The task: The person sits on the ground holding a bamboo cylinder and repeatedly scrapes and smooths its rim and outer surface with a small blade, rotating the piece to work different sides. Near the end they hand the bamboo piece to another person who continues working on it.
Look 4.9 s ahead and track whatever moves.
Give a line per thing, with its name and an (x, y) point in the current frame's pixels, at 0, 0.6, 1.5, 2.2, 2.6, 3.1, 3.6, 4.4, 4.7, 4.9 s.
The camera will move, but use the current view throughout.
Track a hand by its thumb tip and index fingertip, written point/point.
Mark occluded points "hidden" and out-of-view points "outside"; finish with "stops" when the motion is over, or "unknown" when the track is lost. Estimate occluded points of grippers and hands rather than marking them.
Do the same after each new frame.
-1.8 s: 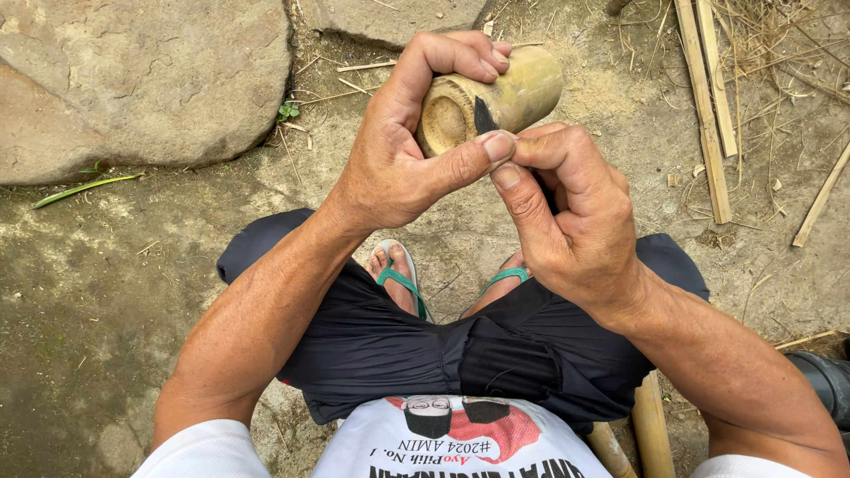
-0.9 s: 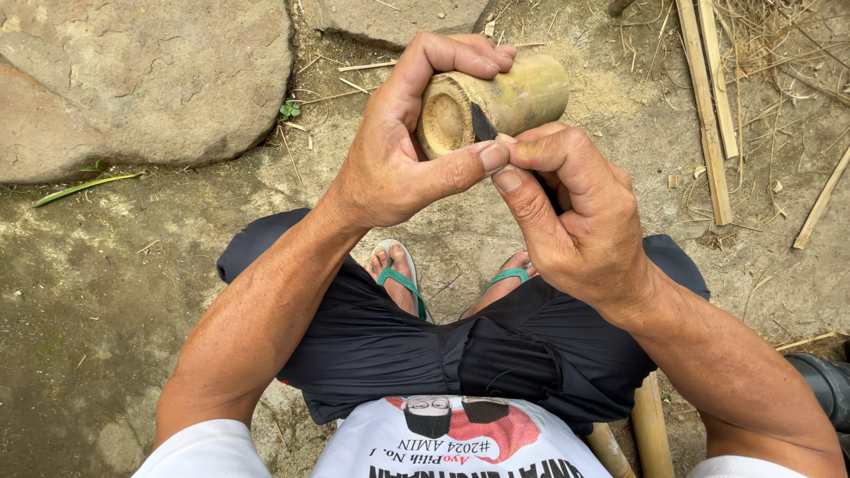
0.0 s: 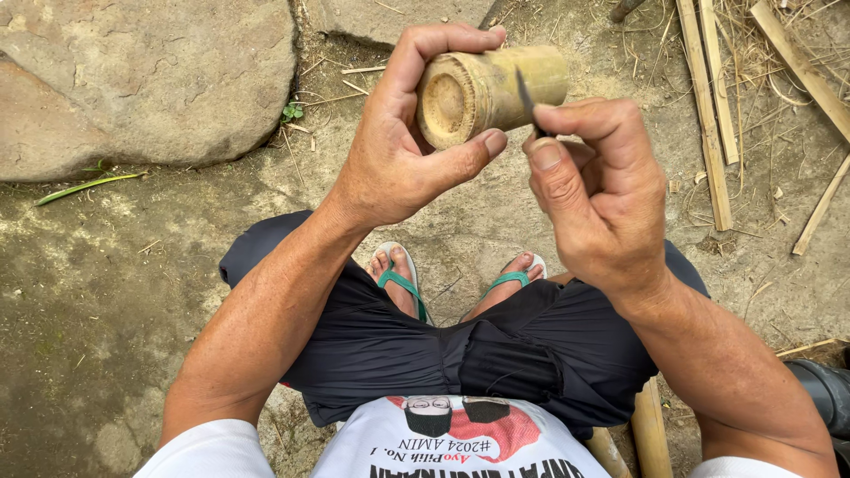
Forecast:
short bamboo cylinder: (493, 93) (495, 98) (503, 93) (501, 98) (497, 90) (499, 86) (497, 95) (499, 109) (502, 111) (493, 95)
small black carving knife: (534, 117) (509, 142) (501, 134) (507, 125) (518, 116) (498, 132) (499, 133) (502, 139) (508, 132) (540, 108)
left hand: (497, 146)/(474, 59) (482, 147)/(485, 51) (494, 149)/(478, 70) (500, 143)/(480, 94) (508, 156)/(481, 62) (505, 149)/(488, 70) (502, 145)/(489, 82) (502, 152)/(492, 92) (505, 152)/(496, 96) (507, 153)/(480, 61)
right hand: (538, 157)/(545, 135) (510, 163)/(518, 137) (498, 161)/(506, 148) (508, 155)/(513, 143) (532, 155)/(530, 128) (509, 162)/(513, 161) (505, 163)/(512, 148) (501, 168)/(513, 154) (509, 160)/(519, 141) (545, 140)/(549, 125)

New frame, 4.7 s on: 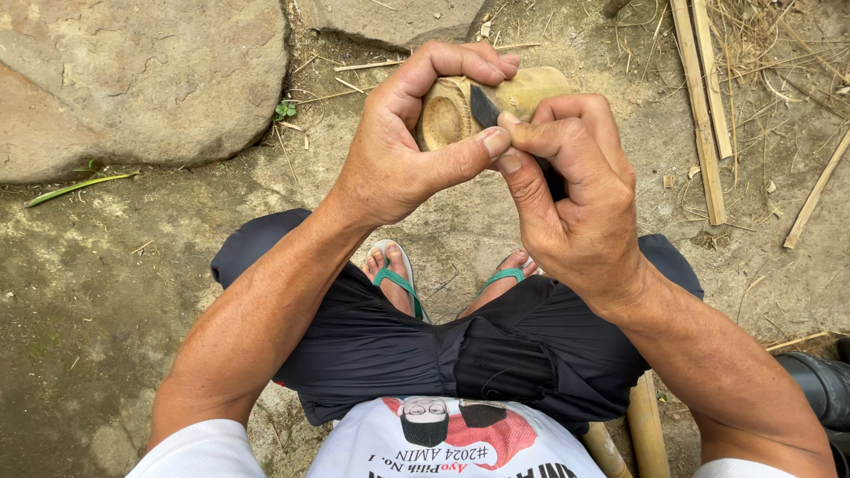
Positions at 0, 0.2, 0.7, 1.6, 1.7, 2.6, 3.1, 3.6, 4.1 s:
short bamboo cylinder: (494, 106) (485, 90) (481, 83) (459, 144) (461, 144) (456, 155) (454, 156) (451, 147) (448, 151)
small black carving knife: (501, 127) (533, 103) (537, 110) (517, 131) (517, 128) (496, 139) stops
left hand: (498, 148)/(488, 92) (499, 149)/(471, 56) (489, 138)/(461, 41) (457, 122)/(466, 31) (460, 125)/(466, 50) (493, 160)/(465, 93) (492, 158)/(449, 97) (491, 160)/(445, 87) (488, 154)/(440, 96)
right hand: (502, 156)/(512, 136) (537, 136)/(542, 121) (550, 125)/(554, 87) (513, 148)/(518, 118) (508, 145)/(514, 122) (499, 156)/(500, 138) (490, 159)/(505, 143) (492, 161)/(501, 137) (489, 158)/(504, 145)

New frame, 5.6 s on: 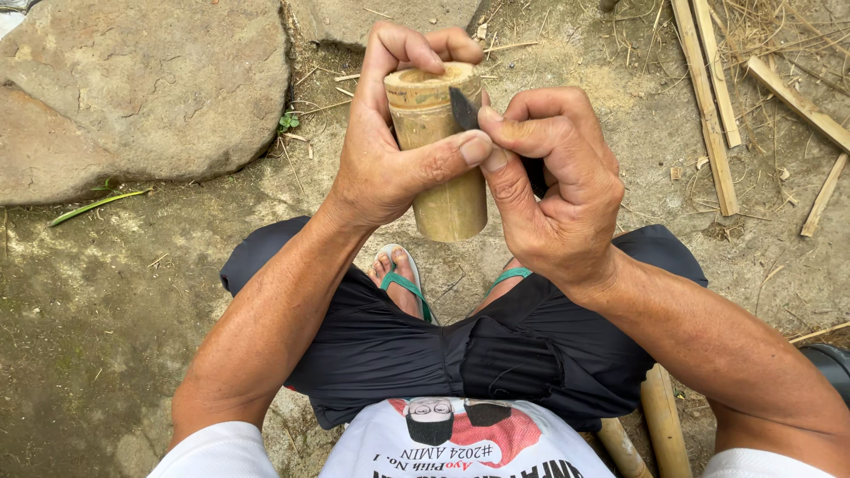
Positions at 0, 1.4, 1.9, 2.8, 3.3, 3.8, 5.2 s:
short bamboo cylinder: (441, 150) (436, 162) (435, 151) (467, 78) (559, 51) (572, 103) (540, 115)
small black carving knife: (483, 129) (478, 143) (541, 69) (539, 7) (630, 24) (632, 80) (599, 94)
left hand: (478, 150)/(429, 76) (475, 149)/(428, 113) (445, 96)/(436, 70) (449, 26)/outside outside (608, 89)/(598, 11) (579, 98)/(559, 37)
right hand: (480, 147)/(490, 128) (472, 153)/(485, 144) (546, 92)/(546, 73) (552, 49)/outside (610, 39)/(635, 0) (610, 94)/(635, 66) (582, 108)/(603, 95)

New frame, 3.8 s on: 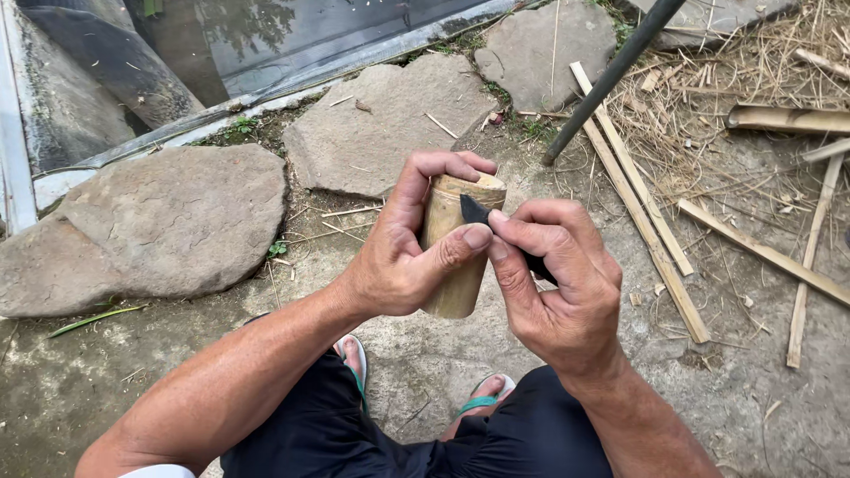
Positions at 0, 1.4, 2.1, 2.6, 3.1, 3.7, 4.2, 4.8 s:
short bamboo cylinder: (458, 246) (439, 254) (454, 245) (450, 248) (452, 249) (452, 242) (439, 243) (460, 228)
small black carving knife: (499, 230) (480, 239) (494, 236) (497, 224) (495, 230) (490, 223) (484, 216) (541, 194)
left hand: (483, 236)/(470, 182) (467, 242)/(447, 198) (484, 243)/(464, 189) (482, 229)/(454, 197) (486, 237)/(457, 197) (482, 232)/(454, 179) (474, 220)/(435, 192) (474, 206)/(466, 141)
right hand: (487, 240)/(497, 220) (471, 249)/(482, 240) (488, 248)/(494, 234) (490, 238)/(501, 232) (489, 245)/(499, 238) (486, 241)/(495, 235) (480, 232)/(490, 224) (538, 209)/(544, 198)

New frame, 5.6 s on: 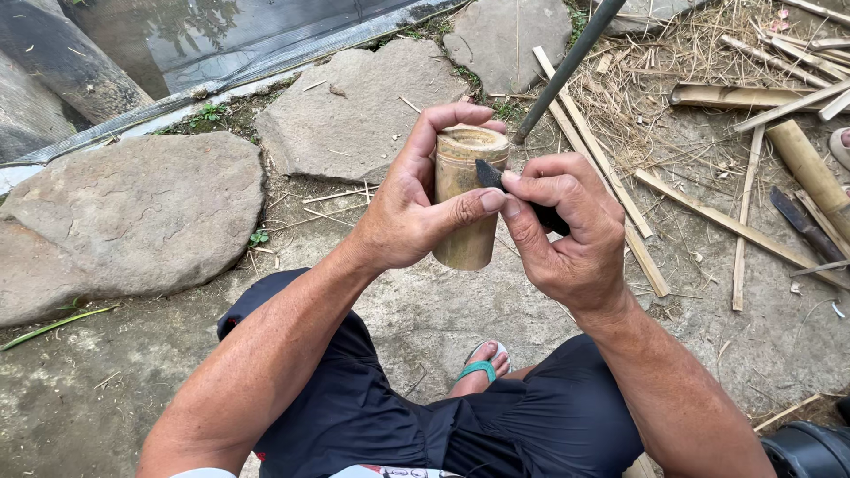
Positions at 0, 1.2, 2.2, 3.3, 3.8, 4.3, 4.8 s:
short bamboo cylinder: (467, 197) (454, 203) (450, 204) (445, 207) (443, 209) (439, 201) (456, 199)
small black carving knife: (511, 190) (499, 187) (496, 177) (494, 177) (489, 189) (484, 169) (513, 169)
left hand: (497, 202)/(485, 114) (490, 201)/(458, 155) (487, 192)/(451, 153) (481, 189)/(442, 158) (479, 196)/(442, 157) (474, 179)/(432, 152) (465, 177)/(450, 116)
right hand: (503, 200)/(508, 182) (492, 199)/(500, 187) (489, 194)/(498, 183) (485, 191)/(494, 187) (480, 201)/(491, 194) (481, 189)/(489, 185) (512, 181)/(521, 174)

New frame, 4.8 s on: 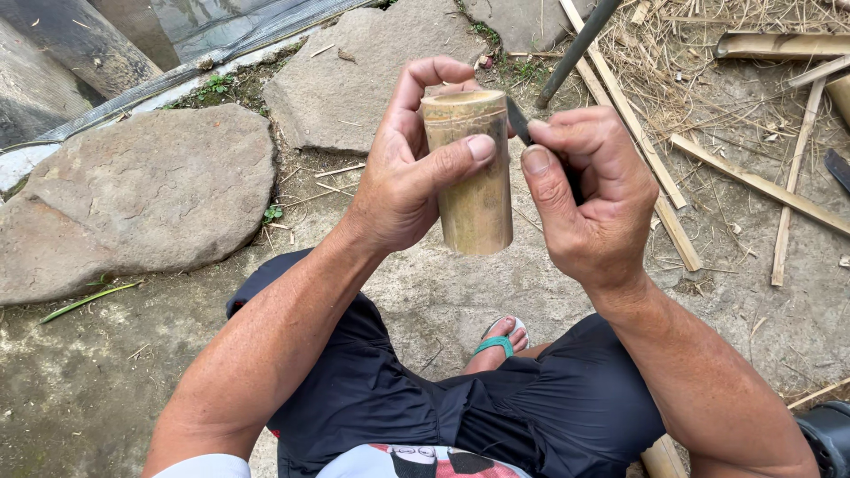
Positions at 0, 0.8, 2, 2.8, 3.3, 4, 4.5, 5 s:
short bamboo cylinder: (470, 173) (474, 173) (459, 183) (451, 177) stops
small black carving knife: (534, 138) (518, 156) (505, 155) (544, 122) (509, 163) (506, 161) stops
left hand: (480, 149)/(464, 80) (507, 177)/(484, 106) (488, 163)/(463, 121) (477, 163)/(458, 100) (499, 184)/(476, 115) (497, 178)/(467, 127) (491, 172)/(459, 134) (491, 175)/(464, 129)
right hand: (532, 152)/(542, 144) (510, 166)/(518, 148) (494, 168)/(509, 168) (536, 135)/(546, 122) (497, 175)/(510, 158) (493, 174)/(506, 161) stops

